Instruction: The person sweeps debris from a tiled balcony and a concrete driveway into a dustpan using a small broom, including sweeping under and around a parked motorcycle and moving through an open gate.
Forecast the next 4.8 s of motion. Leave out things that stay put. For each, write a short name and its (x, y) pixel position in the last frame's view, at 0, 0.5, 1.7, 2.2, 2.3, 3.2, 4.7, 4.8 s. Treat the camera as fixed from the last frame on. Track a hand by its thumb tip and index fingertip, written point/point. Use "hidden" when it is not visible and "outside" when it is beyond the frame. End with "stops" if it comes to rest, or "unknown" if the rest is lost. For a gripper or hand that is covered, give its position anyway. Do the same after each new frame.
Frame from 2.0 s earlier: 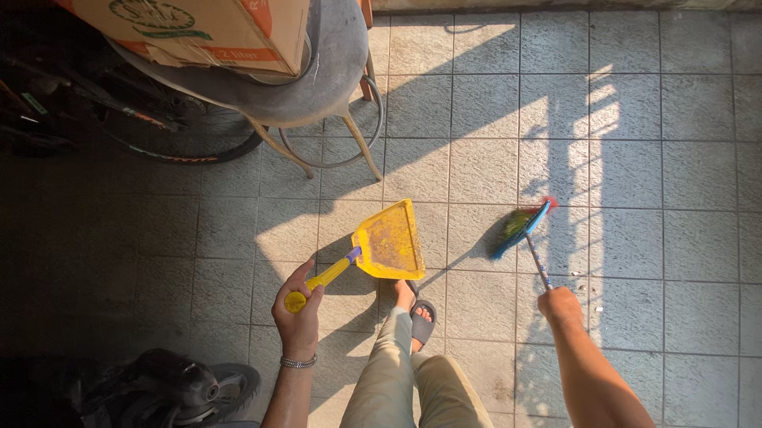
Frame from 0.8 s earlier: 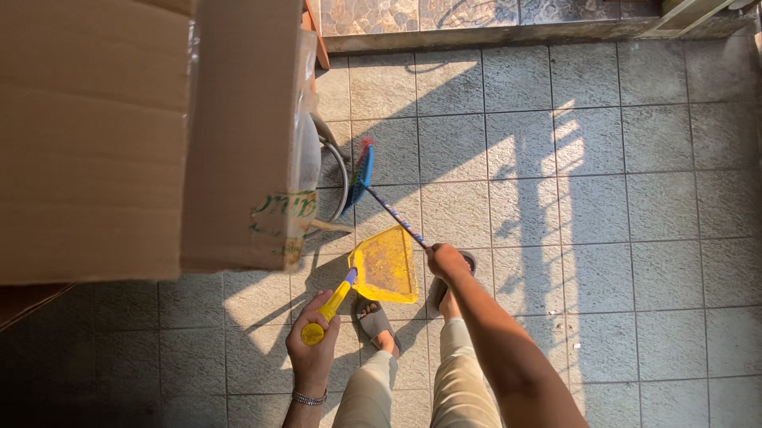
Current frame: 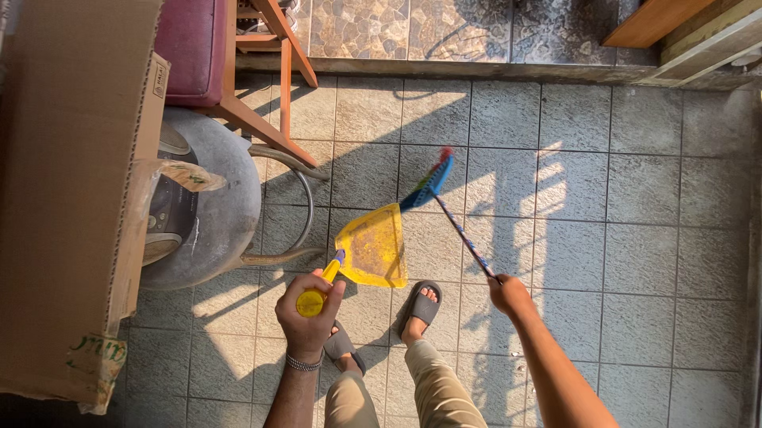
yellow long-handled dustpan: (367, 250) (398, 198) (352, 90) (357, 75) (363, 75) (451, 51) (337, 135) (335, 137)
small broom with multicolored bristles: (435, 194) (498, 207) (334, 79) (382, 78) (357, 82) (476, 82) (244, 116) (244, 115)
left hand: (339, 284)/(328, 290) (310, 159)/(311, 177) (297, 130)/(305, 138) (293, 120)/(302, 126) (297, 116)/(305, 122) (373, 62)/(378, 71) (313, 192)/(306, 206) (315, 196)/(306, 210)
right hand: (490, 280)/(493, 280) (531, 281)/(535, 287) (387, 120)/(394, 128) (447, 146)/(450, 152) (427, 134)/(431, 142) (511, 165)/(509, 175) (298, 133)/(299, 138) (295, 133)/(296, 137)

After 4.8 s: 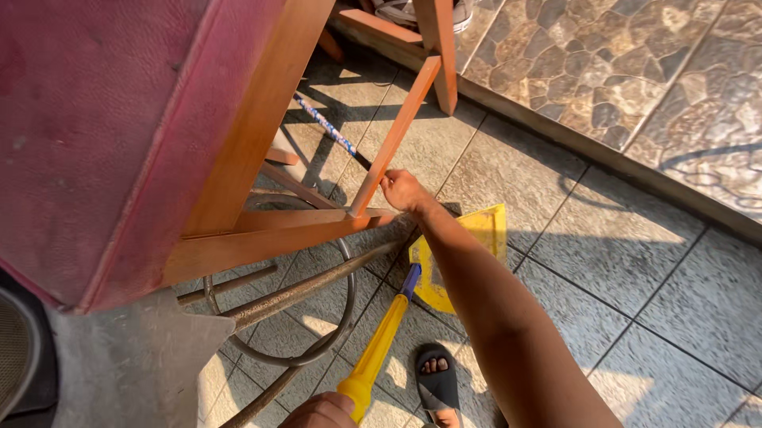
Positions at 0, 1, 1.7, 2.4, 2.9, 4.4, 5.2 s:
yellow long-handled dustpan: (431, 269) (443, 370) outside hidden hidden hidden outside
small broom with multicolored bristles: (327, 127) (361, 159) (608, 249) outside outside outside outside
left hand: (339, 381)/(312, 403) outside outside unknown
right hand: (384, 182)/(385, 184) (451, 276)/(454, 276) outside outside outside outside outside

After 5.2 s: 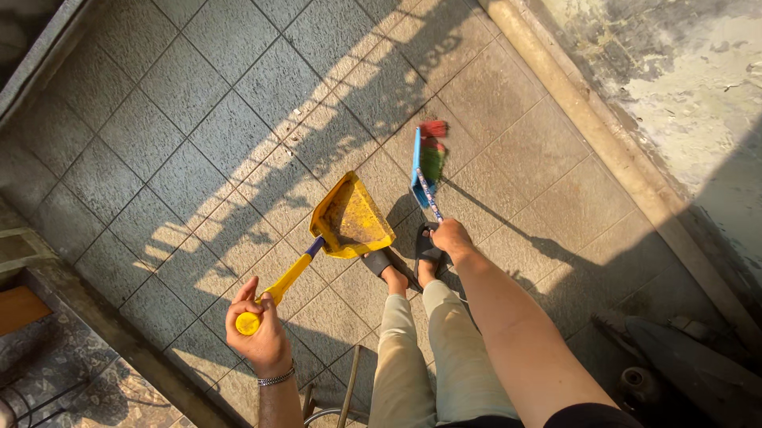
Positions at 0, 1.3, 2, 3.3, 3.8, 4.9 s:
yellow long-handled dustpan: (344, 222) (332, 181) (241, 130) (165, 54) (205, 156) (226, 269)
small broom with multicolored bristles: (423, 178) (391, 135) (332, 124) outside (245, 88) (195, 191)
left hand: (264, 298)/(258, 308) (273, 259)/(270, 270) (210, 208)/(207, 218) (183, 146)/(181, 153) (250, 233)/(250, 239) (289, 326)/(291, 336)
right hand: (438, 234)/(443, 232) (478, 199)/(475, 190) (408, 148)/(409, 147) outside (307, 53)/(306, 58) (263, 154)/(268, 155)

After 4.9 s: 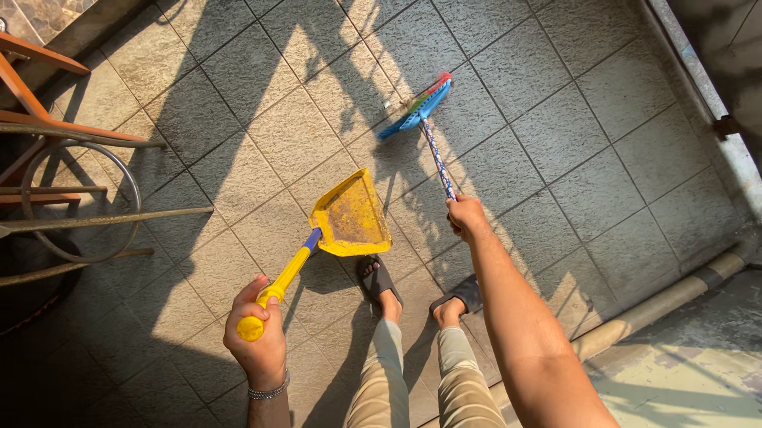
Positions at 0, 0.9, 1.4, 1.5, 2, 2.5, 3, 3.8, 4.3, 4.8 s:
yellow long-handled dustpan: (344, 219) (277, 187) (243, 214) (246, 223) (232, 221) (193, 207) (155, 253) (123, 336) outside outside
small broom with multicolored bristles: (423, 119) (380, 102) (348, 198) (358, 200) (359, 64) (325, 114) (226, 179) (241, 150) (242, 303) outside
left hand: (276, 300)/(267, 314) (231, 283)/(222, 299) (186, 347)/(174, 367) (189, 356)/(175, 376) (200, 356)/(188, 376) (178, 325)/(168, 341) (138, 369)/(124, 387) (153, 405)/(146, 425) outside outside
right hand: (449, 203)/(446, 205) (410, 173)/(408, 176) (465, 181)/(467, 180) (453, 159)/(457, 159) (455, 44)/(466, 45) (412, 78)/(424, 79) (312, 126)/(323, 125) (321, 105)/(331, 97) unknown

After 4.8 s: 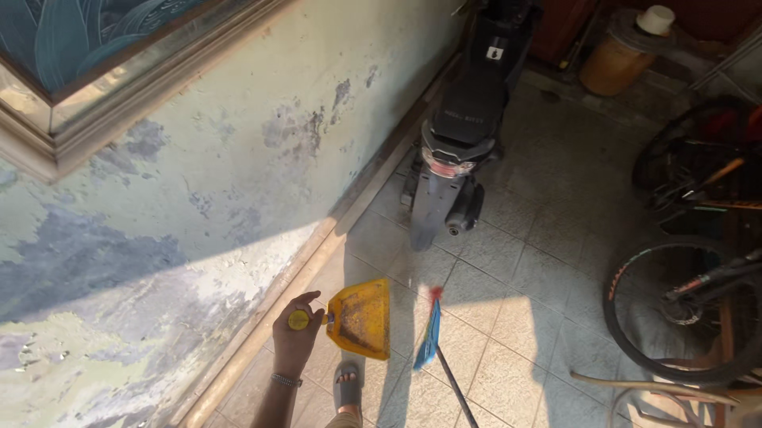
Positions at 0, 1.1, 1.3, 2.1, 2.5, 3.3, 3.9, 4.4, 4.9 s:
yellow long-handled dustpan: (355, 319) (378, 73) (387, 61) (385, 131) (389, 123) (391, 98) (385, 89) (383, 89) (362, 120)
small broom with multicolored bristles: (435, 342) (412, 99) (420, 89) (410, 95) (439, 73) (416, 115) (414, 103) (409, 119) (401, 135)
left hand: (322, 310)/(312, 315) (364, 86)/(363, 83) (374, 71)/(373, 69) (350, 145)/(350, 138) (355, 142)/(356, 135) (365, 112)/(362, 108) (364, 102)/(361, 99) (365, 99)/(363, 97) (335, 135)/(332, 133)
right hand: (483, 418)/(485, 408) (407, 159)/(406, 161) (410, 137)/(410, 139) (410, 124)/(412, 129) (424, 108)/(428, 109) (402, 143)/(405, 148) (405, 143)/(408, 144) (399, 152)/(402, 154) (395, 184)/(400, 186)

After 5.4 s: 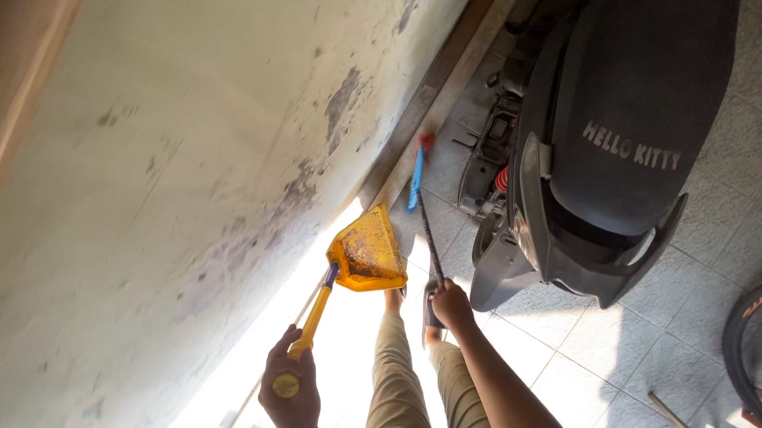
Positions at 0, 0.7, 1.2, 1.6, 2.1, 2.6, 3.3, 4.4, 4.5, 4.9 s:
yellow long-handled dustpan: (362, 253) (349, 375) outside outside outside outside outside outside outside (759, 113)
small broom with multicolored bristles: (418, 188) (417, 269) (406, 315) (559, 397) outside outside outside (646, 61) (635, 66) (635, 74)
left hand: (308, 345)/(303, 360) outside outside outside outside outside outside outside outside outside
right hand: (439, 286)/(442, 282) (472, 357)/(475, 347) (457, 358)/(460, 351) outside outside outside outside (657, 81)/(654, 72) (643, 81)/(640, 76) (641, 91)/(636, 86)

